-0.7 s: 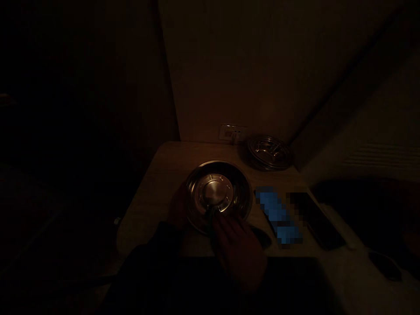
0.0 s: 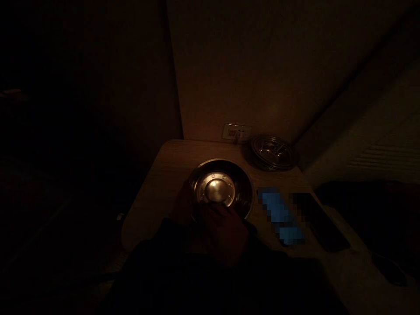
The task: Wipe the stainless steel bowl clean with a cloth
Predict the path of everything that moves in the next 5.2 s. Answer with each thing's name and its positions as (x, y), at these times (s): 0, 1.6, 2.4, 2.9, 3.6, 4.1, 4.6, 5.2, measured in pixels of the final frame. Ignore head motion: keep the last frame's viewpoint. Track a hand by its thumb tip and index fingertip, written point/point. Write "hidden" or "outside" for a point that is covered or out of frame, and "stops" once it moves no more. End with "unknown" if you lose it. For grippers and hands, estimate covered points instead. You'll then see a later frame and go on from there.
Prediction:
dark cloth: (203, 213) (230, 216) (212, 217) (213, 216) (217, 212) (202, 200) (215, 208) (215, 211)
left hand: (187, 177)/(198, 180) (196, 181)/(201, 179) (198, 187)/(197, 186) (185, 177)/(199, 182) (187, 176)/(194, 187) (188, 179)/(193, 187) (196, 182)/(194, 188) (190, 184)/(192, 183)
right hand: (201, 227)/(197, 209) (228, 228)/(220, 217) (208, 230)/(202, 216) (212, 223)/(205, 217) (208, 227)/(208, 214) (195, 216)/(195, 197) (208, 227)/(204, 214) (209, 231)/(204, 215)

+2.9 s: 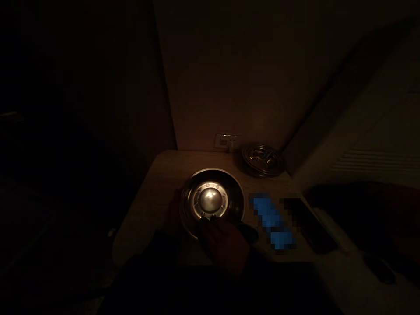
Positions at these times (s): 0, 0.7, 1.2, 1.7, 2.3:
dark cloth: (207, 225) (210, 221) (195, 210) (208, 217) (209, 220)
left hand: (178, 187)/(193, 191) (180, 187)/(188, 196) (181, 189)/(187, 196) (189, 192)/(188, 198) (183, 193)/(186, 193)
right hand: (206, 232)/(199, 226) (202, 237)/(202, 223) (189, 226)/(189, 207) (202, 237)/(197, 224) (202, 241)/(198, 224)

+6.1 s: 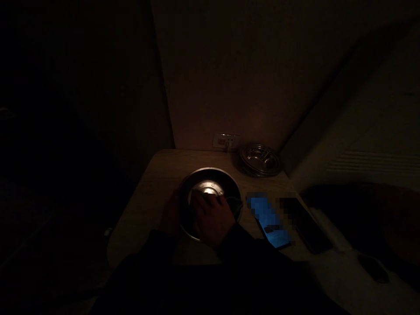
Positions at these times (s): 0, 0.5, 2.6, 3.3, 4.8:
dark cloth: (198, 200) (197, 198) (193, 192) (190, 211) (209, 220)
right hand: (194, 217)/(193, 200) (193, 216)/(192, 197) (193, 207)/(189, 191) (184, 229)/(181, 208) (205, 237)/(201, 222)

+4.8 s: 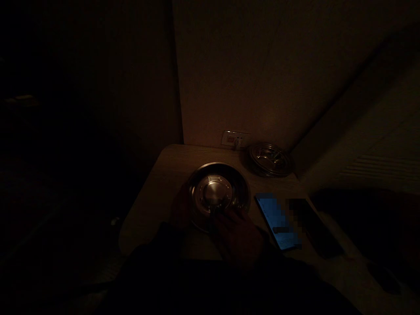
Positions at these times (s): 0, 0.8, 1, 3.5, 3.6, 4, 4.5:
dark cloth: (217, 216) (211, 216) (199, 210) (204, 218) (216, 219) (212, 222) (216, 218)
right hand: (213, 233)/(209, 218) (205, 233)/(202, 216) (192, 228)/(192, 206) (198, 233)/(197, 215) (210, 235)/(207, 221) (208, 235)/(203, 221) (210, 234)/(208, 219)

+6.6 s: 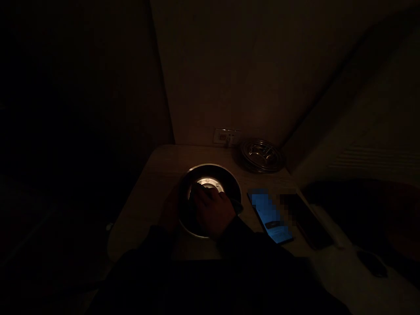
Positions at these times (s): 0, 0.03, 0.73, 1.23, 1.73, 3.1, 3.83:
dark cloth: (198, 192) (198, 192) (203, 193) (209, 188) (204, 202) (206, 185) (188, 200)
right hand: (200, 210)/(196, 195) (200, 210)/(195, 195) (207, 208)/(200, 196) (207, 203)/(203, 190) (208, 208)/(201, 205) (208, 194)/(202, 187) (186, 213)/(176, 204)

